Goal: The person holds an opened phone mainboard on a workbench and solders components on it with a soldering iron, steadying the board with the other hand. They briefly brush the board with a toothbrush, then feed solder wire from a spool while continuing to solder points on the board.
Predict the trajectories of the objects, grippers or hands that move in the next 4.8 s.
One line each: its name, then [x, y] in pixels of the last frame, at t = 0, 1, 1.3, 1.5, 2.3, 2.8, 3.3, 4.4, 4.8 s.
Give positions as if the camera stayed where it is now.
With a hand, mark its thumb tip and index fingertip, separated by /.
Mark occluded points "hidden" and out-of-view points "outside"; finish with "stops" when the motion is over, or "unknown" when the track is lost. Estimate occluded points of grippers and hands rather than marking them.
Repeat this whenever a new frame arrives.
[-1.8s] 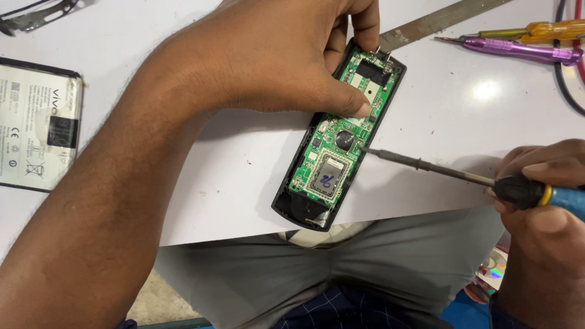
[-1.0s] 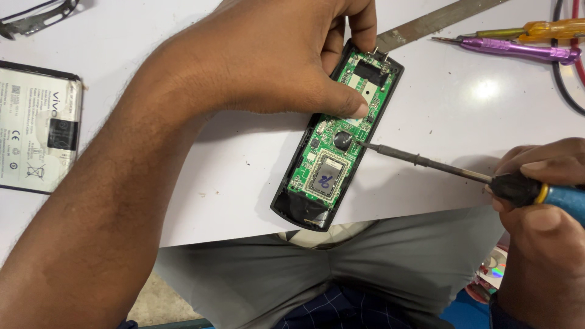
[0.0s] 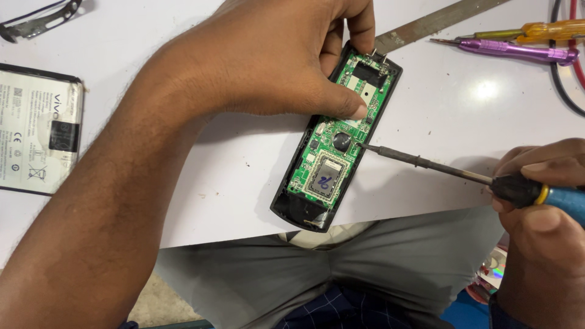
soldering iron with blue and yellow handle: [517, 190] [513, 190] [512, 192] [512, 193] [573, 235] [521, 216] outside outside outside
left hand: [345, 113]/[349, 56] [349, 114]/[352, 53] [346, 114]/[349, 55] [341, 114]/[345, 57] [342, 96]/[344, 52] [336, 93]/[342, 57] [320, 91]/[347, 55] [332, 159]/[365, 71] [375, 96]/[344, 42]
right hand: [530, 202]/[533, 166] [522, 207]/[533, 167] [523, 205]/[529, 166] [520, 207]/[526, 169] [524, 226]/[524, 216] [555, 233]/[528, 216] outside/[566, 134] outside/[571, 132] outside/[584, 134]

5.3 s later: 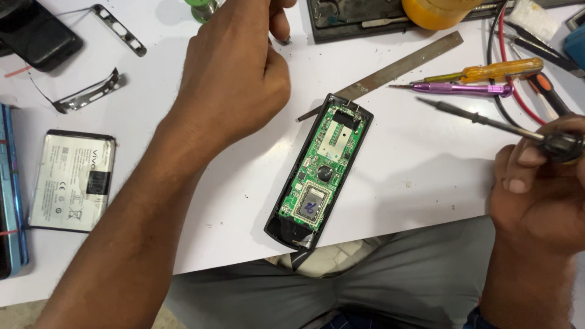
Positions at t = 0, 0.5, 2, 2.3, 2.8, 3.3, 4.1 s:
soldering iron with blue and yellow handle: [561, 146] [488, 189] [500, 205] [498, 205] [496, 204] [495, 204] [490, 204]
left hand: [264, 46]/[286, 5] [320, 138]/[340, 104] [319, 147]/[336, 107] [319, 147]/[334, 106] [324, 149]/[336, 107] stops
right hand: outside/[547, 153] [536, 216]/[497, 173] [513, 217]/[510, 181] [513, 219]/[510, 180] [510, 216]/[509, 180] [510, 218]/[508, 182] [503, 214]/[504, 180]

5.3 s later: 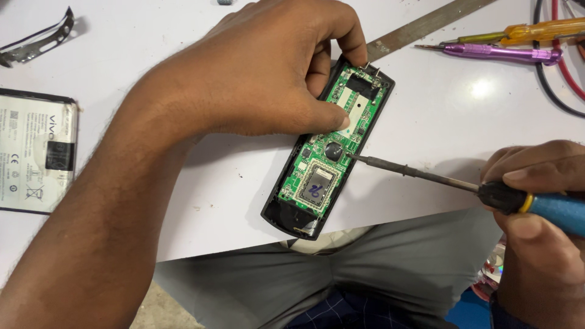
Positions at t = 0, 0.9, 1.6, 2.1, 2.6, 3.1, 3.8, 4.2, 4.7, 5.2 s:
soldering iron with blue and yellow handle: [503, 197] [505, 195] [505, 195] [509, 196] [506, 196] [504, 197] [511, 179] [507, 176] stops
right hand: [518, 218]/[520, 174] [517, 217]/[521, 170] [521, 214]/[524, 174] [523, 216]/[525, 174] [524, 217]/[523, 173] [517, 217]/[521, 179] [532, 191]/[524, 155] [531, 194]/[522, 156] [542, 197]/[521, 157] [533, 194]/[520, 159]

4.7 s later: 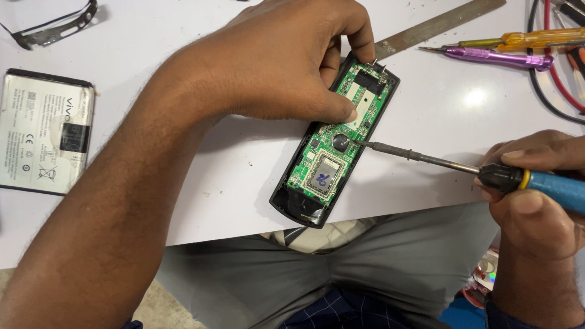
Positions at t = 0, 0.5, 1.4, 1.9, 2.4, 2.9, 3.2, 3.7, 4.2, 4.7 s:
soldering iron with blue and yellow handle: [501, 177] [501, 177] [513, 180] [503, 184] [494, 186] [498, 187] [499, 187] [500, 184] stops
right hand: [533, 196]/[514, 159] [526, 193]/[513, 161] [534, 196]/[517, 161] [520, 199]/[515, 164] [512, 197]/[510, 164] [510, 197]/[509, 168] [511, 194]/[510, 167] [517, 196]/[515, 163] [517, 192]/[515, 160] [520, 191]/[514, 161]

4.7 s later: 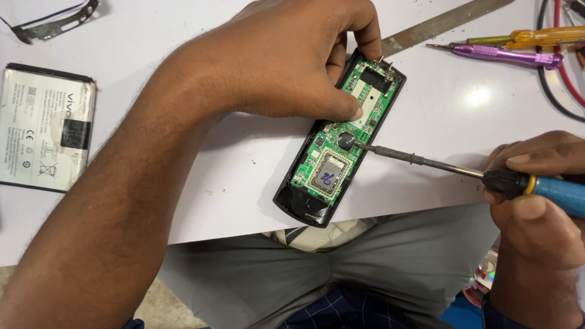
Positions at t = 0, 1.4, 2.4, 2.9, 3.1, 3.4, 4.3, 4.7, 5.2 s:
soldering iron with blue and yellow handle: [506, 182] [507, 178] [501, 184] [503, 183] [500, 186] [504, 182] [508, 180] [502, 182] [537, 171]
left hand: [335, 113]/[356, 60] [336, 112]/[357, 60] [334, 114]/[355, 62] [335, 113]/[356, 61] [334, 114]/[355, 62] [334, 114]/[355, 61] [333, 113]/[354, 61] [335, 113]/[356, 60] [341, 100]/[356, 62]
right hand: [525, 191]/[519, 161] [523, 188]/[521, 158] [525, 191]/[517, 163] [525, 194]/[515, 162] [523, 195]/[516, 164] [524, 192]/[518, 161] [528, 191]/[521, 159] [527, 193]/[522, 161] [565, 184]/[542, 157]

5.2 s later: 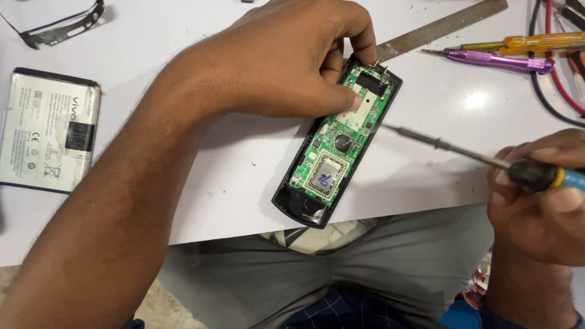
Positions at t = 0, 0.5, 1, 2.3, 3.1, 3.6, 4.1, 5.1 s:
soldering iron with blue and yellow handle: [533, 174] [470, 122] [491, 126] [549, 130] [552, 118] [539, 114] [532, 108] [519, 115]
blue plastic pry tool: hidden hidden hidden hidden hidden hidden [181, 26] [304, 129]
left hand: [339, 104]/[354, 67] [323, 67]/[328, 38] [326, 94]/[336, 49] [335, 154]/[363, 75] outside unknown
right hand: [561, 187]/[537, 160] [482, 147]/[518, 124] [487, 151]/[518, 128] [560, 153]/[552, 133] [568, 141]/[571, 114] [558, 128]/[563, 113] [548, 123]/[545, 107] [534, 132]/[533, 110]

